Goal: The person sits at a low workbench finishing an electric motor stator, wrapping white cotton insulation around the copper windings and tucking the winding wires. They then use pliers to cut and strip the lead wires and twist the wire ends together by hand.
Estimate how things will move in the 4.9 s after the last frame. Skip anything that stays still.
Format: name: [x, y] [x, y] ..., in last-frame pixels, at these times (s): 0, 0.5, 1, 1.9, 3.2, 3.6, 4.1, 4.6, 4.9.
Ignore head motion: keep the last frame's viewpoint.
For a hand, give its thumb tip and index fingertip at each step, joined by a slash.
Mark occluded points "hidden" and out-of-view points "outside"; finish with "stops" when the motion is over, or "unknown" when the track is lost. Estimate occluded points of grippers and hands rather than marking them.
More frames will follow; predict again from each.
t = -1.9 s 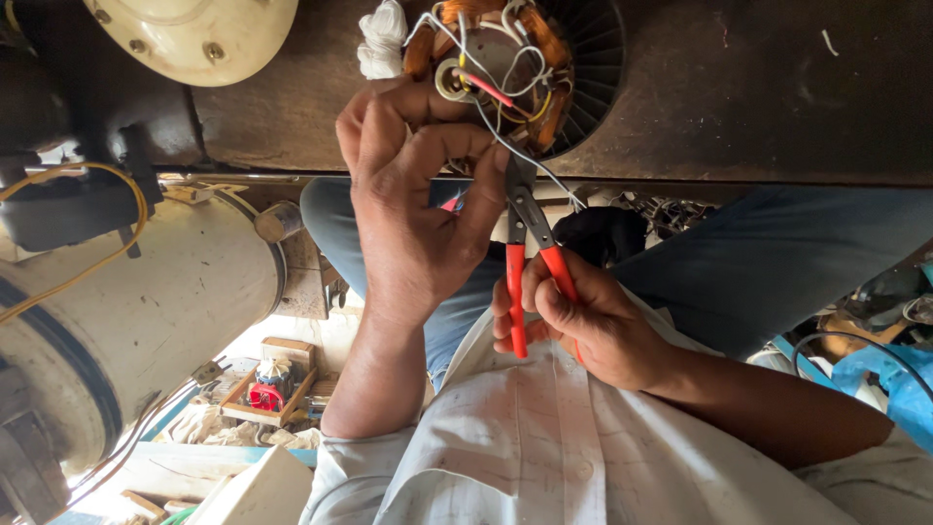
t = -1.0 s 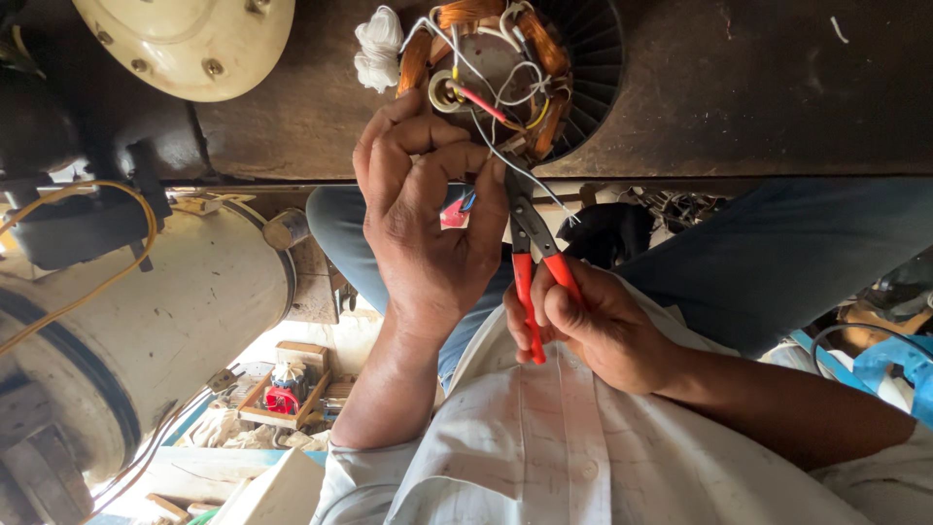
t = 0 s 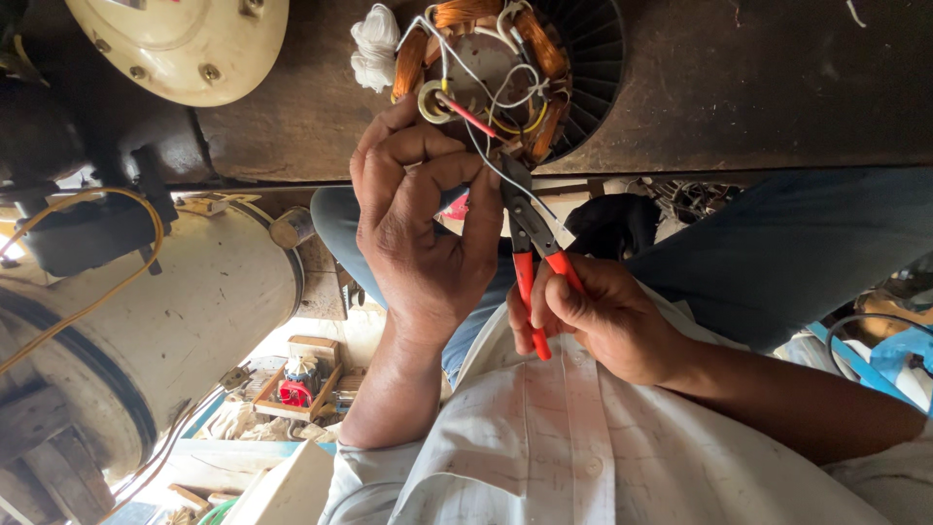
right hand: [563, 288]/[552, 326] [563, 278]/[560, 318] [572, 276]/[565, 317] [576, 271]/[567, 317] [557, 282]/[555, 316] [563, 282]/[554, 319] [561, 277]/[559, 314] [558, 286]/[556, 317] [565, 283]/[569, 320]

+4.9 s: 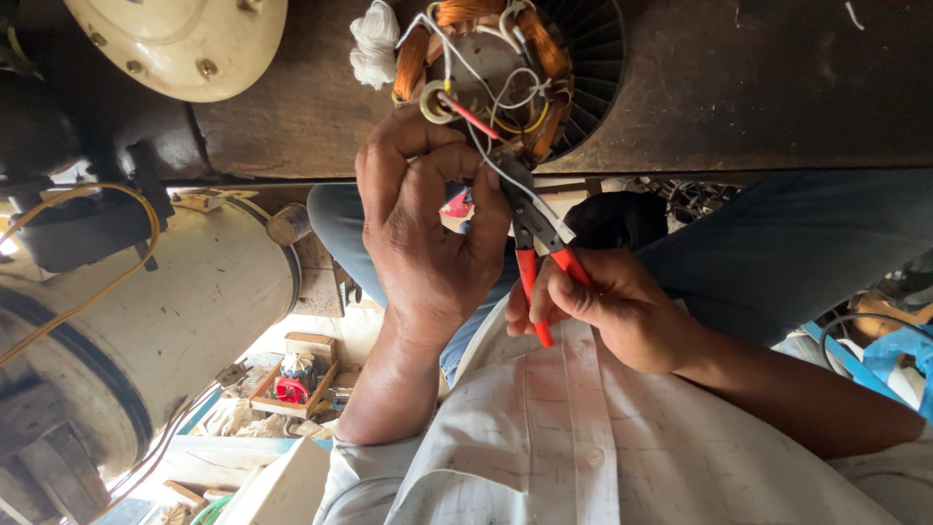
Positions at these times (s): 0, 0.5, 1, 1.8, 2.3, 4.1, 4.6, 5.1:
red-handled cutting pliers: [544, 249] [543, 252] [542, 252] [775, 157] [785, 72] hidden hidden hidden
copper-wound motor stator with shaft and leads: [483, 74] [482, 77] [483, 76] [497, 76] [505, 76] [505, 76] hidden hidden
right hand: [563, 282]/[567, 318] [566, 282]/[562, 323] [564, 281]/[559, 326] [677, 219]/[731, 219] [750, 136]/[808, 123] unknown

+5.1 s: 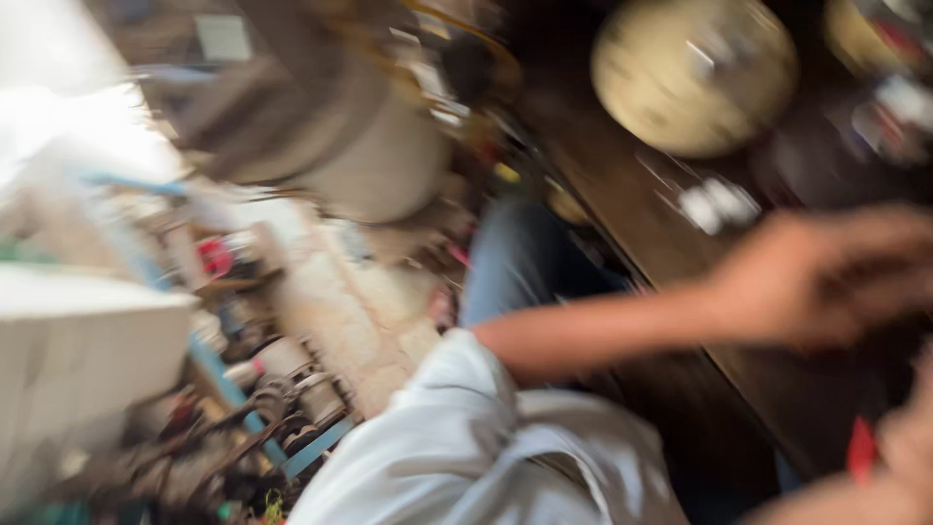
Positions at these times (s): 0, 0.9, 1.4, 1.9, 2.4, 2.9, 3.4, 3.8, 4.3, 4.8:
copper-wound motor stator with shaft and leads: hidden [783, 301] [783, 302] [788, 305] [777, 307] [775, 304] [785, 304] [784, 319] [776, 316] [771, 322]
left hand: outside [756, 350]/[774, 281] [766, 346]/[802, 315] [761, 353]/[803, 312] [763, 353]/[788, 320] [768, 348]/[789, 317] [787, 349]/[791, 332] [794, 354]/[795, 343] [794, 349]/[792, 341] [797, 353]/[806, 341]
right hand: [902, 363]/[916, 367] [779, 344]/[841, 352] [788, 349]/[829, 344] [799, 349]/[826, 333] [803, 342]/[818, 334] [811, 349]/[827, 333] [816, 355]/[821, 340] [818, 361]/[820, 349] [831, 363]/[829, 353] [833, 377]/[827, 366]

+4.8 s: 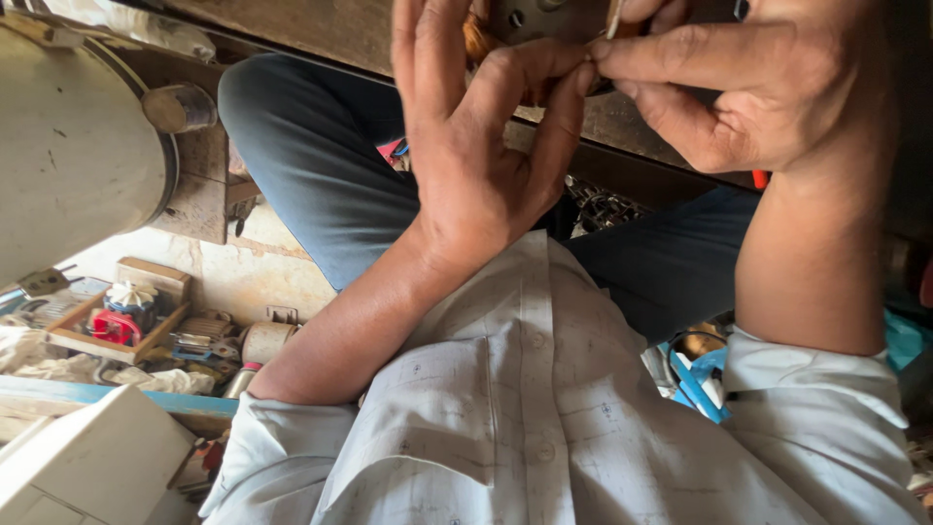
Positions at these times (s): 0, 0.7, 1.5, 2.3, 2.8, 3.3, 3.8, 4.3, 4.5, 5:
copper-wound motor stator with shaft and leads: [551, 20] [536, 30] [546, 42] [583, 22] outside outside outside outside outside outside
left hand: [573, 71]/[563, 52] [574, 78]/[582, 50] [559, 86]/[498, 28] [551, 119]/[536, 54] [569, 115]/[522, 33] [563, 102]/[489, 12] [535, 88]/[501, 51] [538, 97]/[516, 45] [546, 85]/outside outside
right hand: [644, 62]/[624, 58] [645, 68]/[627, 67] [600, 71]/[606, 66] [610, 52]/[611, 50] [595, 58]/[600, 29] [596, 51]/[598, 21] [584, 44]/[583, 24] [606, 38]/[612, 36] [619, 36]/[604, 30] [703, 44]/outside

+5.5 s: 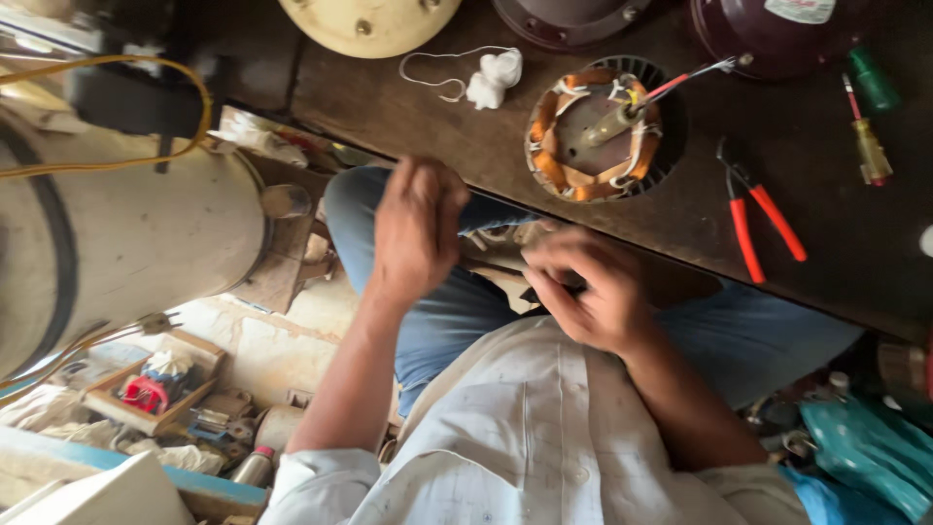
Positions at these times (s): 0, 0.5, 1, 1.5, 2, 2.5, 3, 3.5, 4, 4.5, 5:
bundle of white cotton thread: [494, 79] [494, 79] [465, 77] [435, 101] [428, 282] [609, 339] [669, 239] [667, 213] stops
short piece of thin copper wire: hidden hidden hidden hidden hidden hidden hidden hidden [721, 350] [647, 315] [634, 286]
left hand: [453, 194]/[453, 186] [365, 229]/[351, 211] [435, 125]/[414, 32] [411, 138]/[391, 70] [420, 336]/[423, 296] [617, 390]/[625, 346] [679, 285]/[707, 228] [804, 181]/[814, 167] [672, 377]/[722, 377] [609, 347]/[635, 324] [626, 300]/[629, 293]
right hand: [534, 261]/[533, 252] [395, 125]/[391, 98] [423, 204]/[432, 204] [503, 258]/[507, 249] [650, 382]/[657, 379] outside [798, 343]/[812, 332] [748, 325]/[763, 327] [735, 346]/[719, 321] [681, 308]/[680, 303] [646, 283]/[648, 281]

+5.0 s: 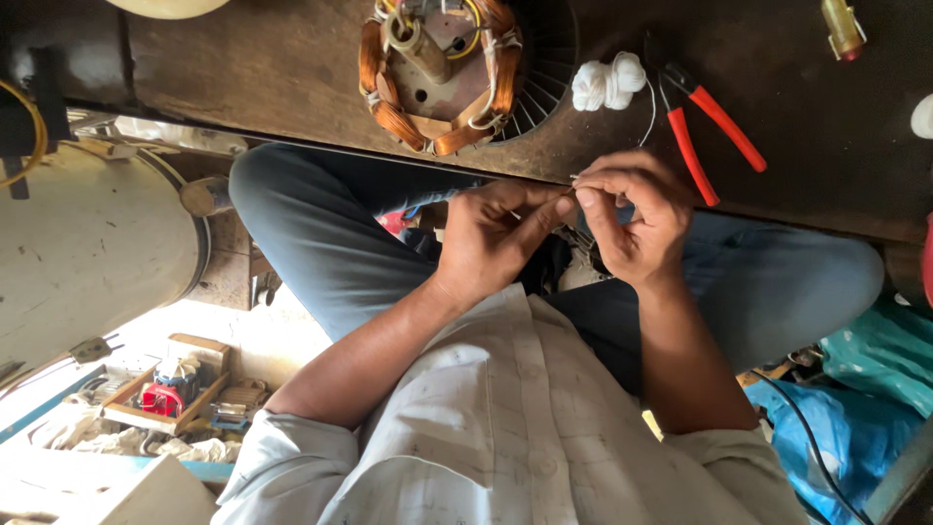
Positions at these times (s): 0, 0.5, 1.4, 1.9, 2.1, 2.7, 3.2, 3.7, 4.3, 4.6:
copper-wound motor stator with shaft and leads: [440, 70] [440, 70] [440, 70] [440, 70] [440, 70] [440, 70] [440, 70] [440, 70] [464, 46] [479, 38]
short piece of thin copper wire: [570, 190] [560, 190] [568, 202] [546, 216] [547, 207] [546, 224] [545, 280] [563, 264] [590, 145] [549, 165]
left hand: [561, 209]/[566, 200] [555, 204]/[559, 193] [543, 214]/[546, 197] [532, 204]/[529, 191] [533, 212]/[529, 193] [492, 209]/[497, 194] [498, 275]/[515, 276] [509, 308]/[533, 310] [493, 156]/[339, 42] [458, 140]/outside
right hand: [584, 184]/[586, 181] [574, 190]/[575, 187] [574, 210]/[594, 183] [566, 214]/[572, 165] [563, 210]/[569, 166] [572, 211]/[570, 213] [584, 262]/[587, 241] [586, 275]/[587, 262] [667, 163]/[676, 159] [619, 185]/[629, 171]

